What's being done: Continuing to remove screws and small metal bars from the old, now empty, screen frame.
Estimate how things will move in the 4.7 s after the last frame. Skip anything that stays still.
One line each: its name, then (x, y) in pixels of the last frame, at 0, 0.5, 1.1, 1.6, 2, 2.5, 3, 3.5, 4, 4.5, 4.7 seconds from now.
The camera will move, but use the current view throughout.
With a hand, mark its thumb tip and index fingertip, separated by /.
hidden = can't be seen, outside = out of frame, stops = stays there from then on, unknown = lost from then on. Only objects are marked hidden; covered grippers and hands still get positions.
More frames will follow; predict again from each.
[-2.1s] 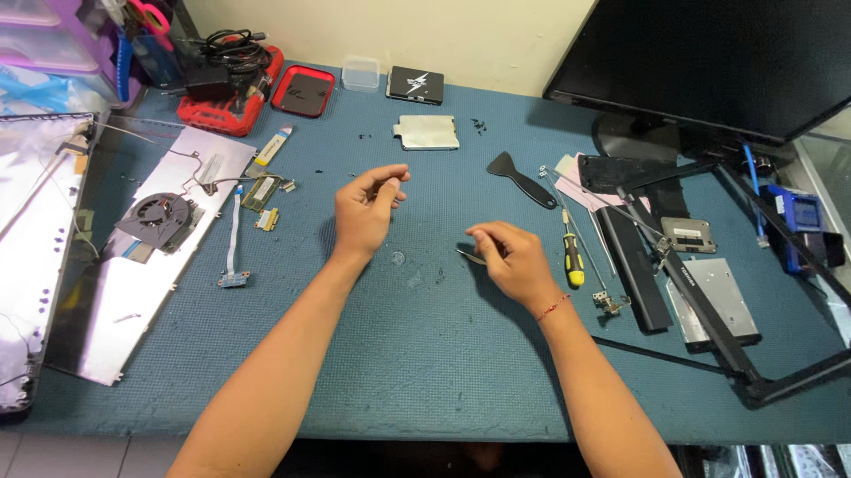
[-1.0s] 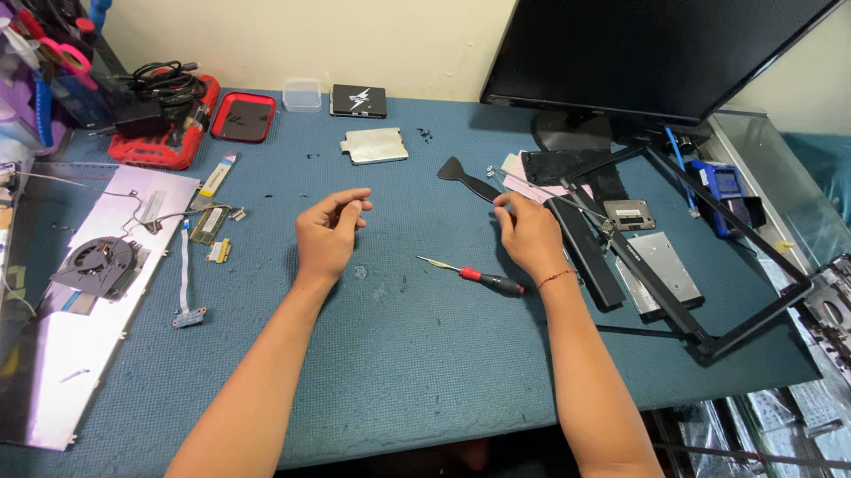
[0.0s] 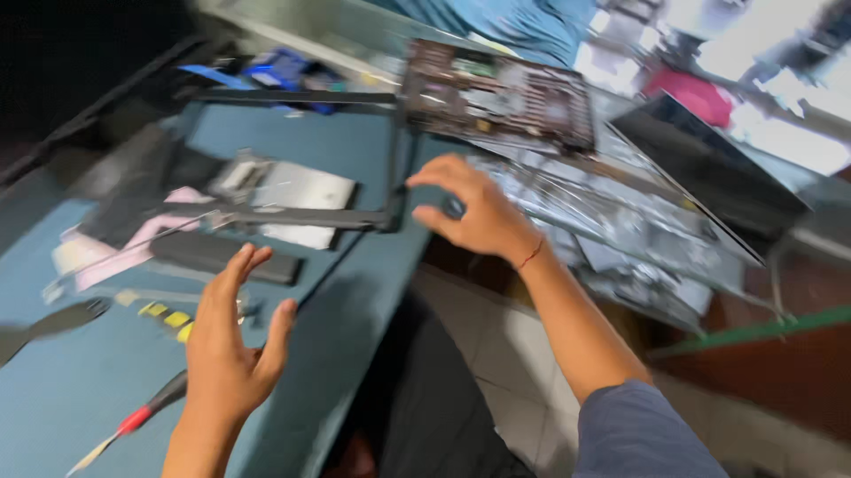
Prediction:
laptop LCD panel: (705, 173) (705, 173) (706, 146) (386, 206) (117, 395) outside outside outside outside outside outside
left hand: (284, 306)/(250, 249) (463, 232)/(462, 177) (471, 233)/(479, 184) (318, 293)/(331, 268) (104, 438)/(114, 392) outside outside outside outside outside outside
right hand: (419, 210)/(410, 185) (691, 223)/(695, 183) (759, 204)/(729, 176) (497, 220)/(480, 219) (202, 374)/(173, 383) outside outside outside outside outside outside

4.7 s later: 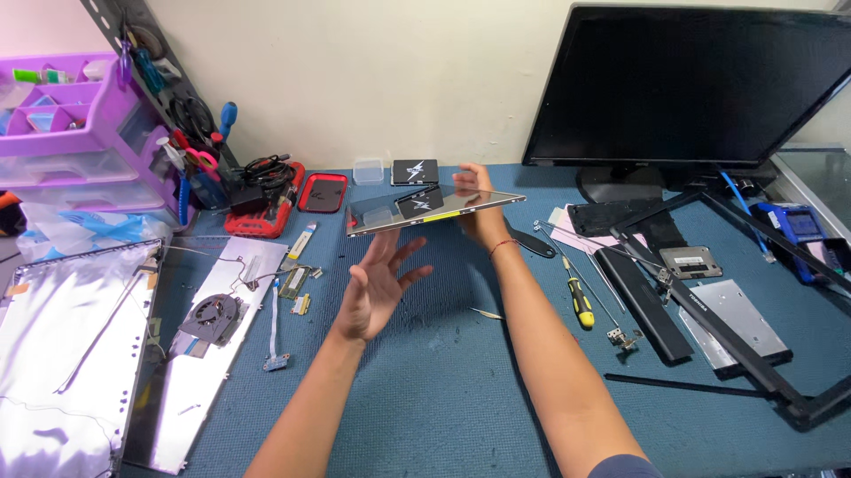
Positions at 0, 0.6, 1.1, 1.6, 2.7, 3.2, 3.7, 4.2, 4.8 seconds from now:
laptop LCD panel: (428, 207) (423, 216) (406, 213) (406, 214) (462, 220) (459, 227) (447, 220) (455, 214) (511, 208)
left hand: (345, 266)/(392, 215) (339, 268)/(390, 216) (327, 269)/(387, 213) (330, 262)/(390, 218) (434, 237)/(436, 231) (435, 226)/(434, 229) (435, 224)/(432, 225) (441, 212)/(430, 227) (494, 215)/(492, 211)
right hand: (457, 195)/(463, 164) (477, 231)/(477, 202) (469, 210)/(470, 210) (473, 217)/(473, 215) (485, 224)/(485, 218) (484, 228)/(488, 223) (476, 221)/(477, 217) (482, 216)/(487, 213) (534, 204)/(540, 196)

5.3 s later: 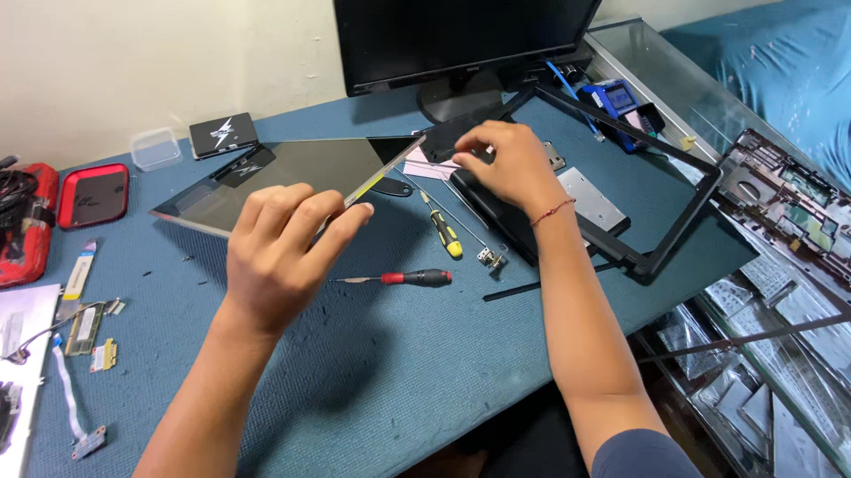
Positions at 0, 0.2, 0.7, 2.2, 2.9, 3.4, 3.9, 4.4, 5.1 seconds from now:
red and black screwdriver: (396, 278) (396, 278) (396, 278) (396, 278) (396, 278) (399, 276) (288, 245) (243, 207) (238, 206)
laptop LCD panel: (295, 179) (309, 173) (306, 164) (170, 127) (162, 135) (152, 128) (142, 121) (130, 114) (146, 114)
metal hinge bracket bar: (445, 163) (445, 163) (466, 116) (131, 58) (172, 76) (118, 76) (51, 77) outside (79, 63)
left hand: (350, 203)/(360, 210) (356, 210)/(370, 218) (324, 194)/(331, 199) (86, 126)/(73, 122) (72, 123)/(66, 122) unknown
right hand: (455, 160)/(456, 154) (484, 180)/(486, 162) (502, 143)/(494, 140) (270, 70)/(240, 59) (284, 112)/(264, 68) (419, 299)/(417, 274) (311, 259)/(303, 246) (250, 217)/(244, 201) (249, 215)/(245, 199)

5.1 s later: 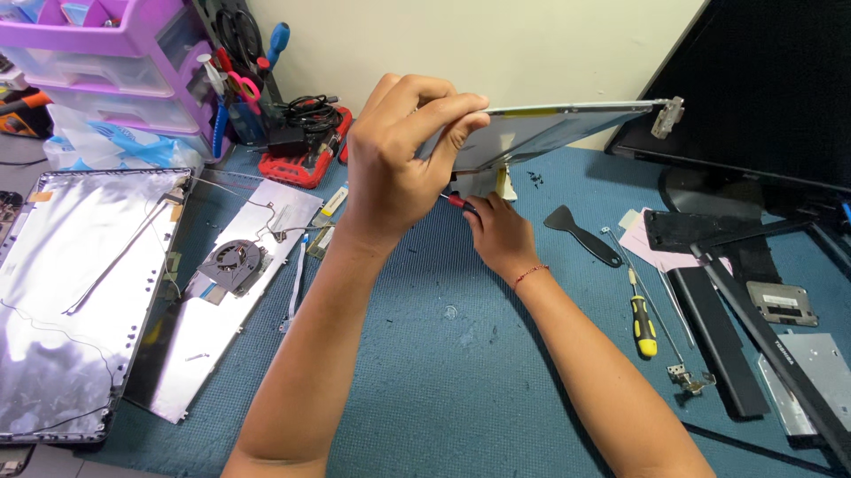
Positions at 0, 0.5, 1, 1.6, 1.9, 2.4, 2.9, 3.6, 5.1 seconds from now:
red and black screwdriver: (459, 202) (527, 219) (714, 99) (754, 152) (711, 194) (705, 153) (741, 118) (754, 150) (705, 178)
laptop LCD panel: (539, 133) (545, 133) (545, 153) (550, 150) (542, 148) stops
metal hinge bracket bar: (612, 105) (626, 99) (602, 134) (615, 128) (616, 122) (604, 122) (616, 122) (613, 127) (595, 131)
left hand: (480, 109)/(482, 100) (490, 107)/(490, 104) (499, 135)/(503, 131) (499, 134)/(507, 127) (495, 132)/(507, 126) (492, 131)/(505, 127) (495, 129)/(508, 133) (499, 139)/(495, 92) (475, 140)/(506, 124)
right hand: (466, 214)/(468, 200) (546, 223)/(546, 212) (645, 128)/(674, 153) (649, 136)/(687, 191) (662, 125)/(682, 192) (632, 131)/(665, 174) (641, 117)/(683, 168) (659, 120)/(690, 177) (637, 130)/(662, 182)

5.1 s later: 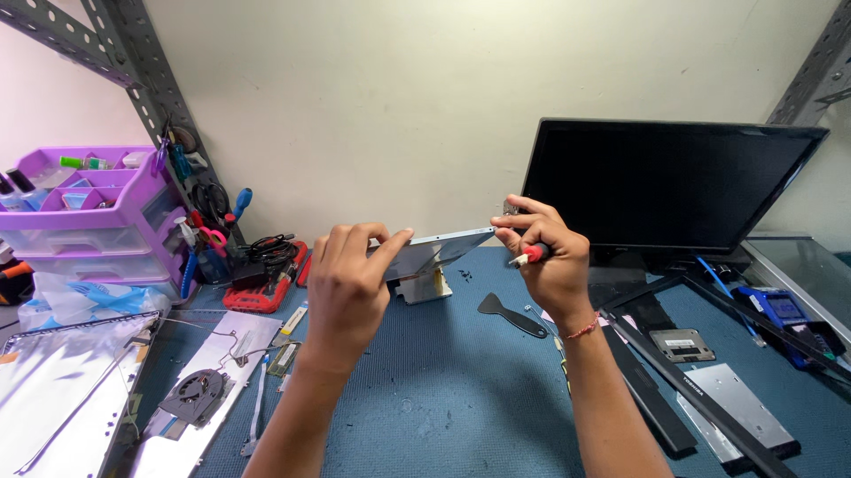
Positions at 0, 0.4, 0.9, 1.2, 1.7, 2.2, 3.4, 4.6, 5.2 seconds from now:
red and black screwdriver: (533, 254) (530, 256) (542, 234) (513, 235) (460, 257) (459, 254) (455, 261) stops
metal hinge bracket bar: (465, 234) (469, 235) (474, 239) (474, 240) (485, 238) stops
left hand: (388, 250)/(404, 237) (404, 252)/(421, 237) (411, 256)/(428, 243) (417, 250)/(424, 241) (422, 254)/(412, 265) (417, 250)/(412, 240) (393, 249)/(408, 254) (395, 244)/(403, 241) (398, 245)/(403, 253)
right hand: (494, 230)/(519, 260) (492, 233)/(517, 263) (521, 238)/(536, 248) (528, 256)/(520, 240) (458, 252)/(454, 242) stops

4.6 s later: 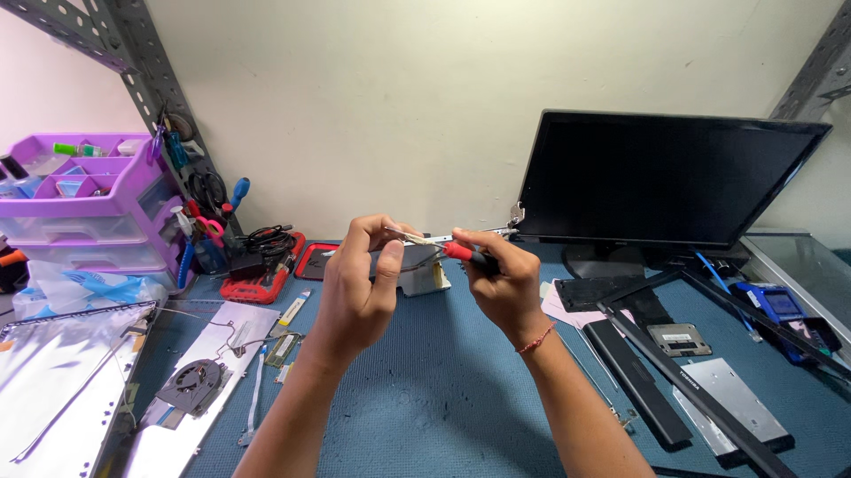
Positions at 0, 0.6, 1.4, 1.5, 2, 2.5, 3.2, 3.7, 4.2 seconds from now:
left hand: (396, 238)/(404, 235) (398, 238)/(403, 247) (402, 244)/(403, 237) (406, 244)/(406, 237) (378, 238)/(386, 237) (373, 237)/(380, 231) stops

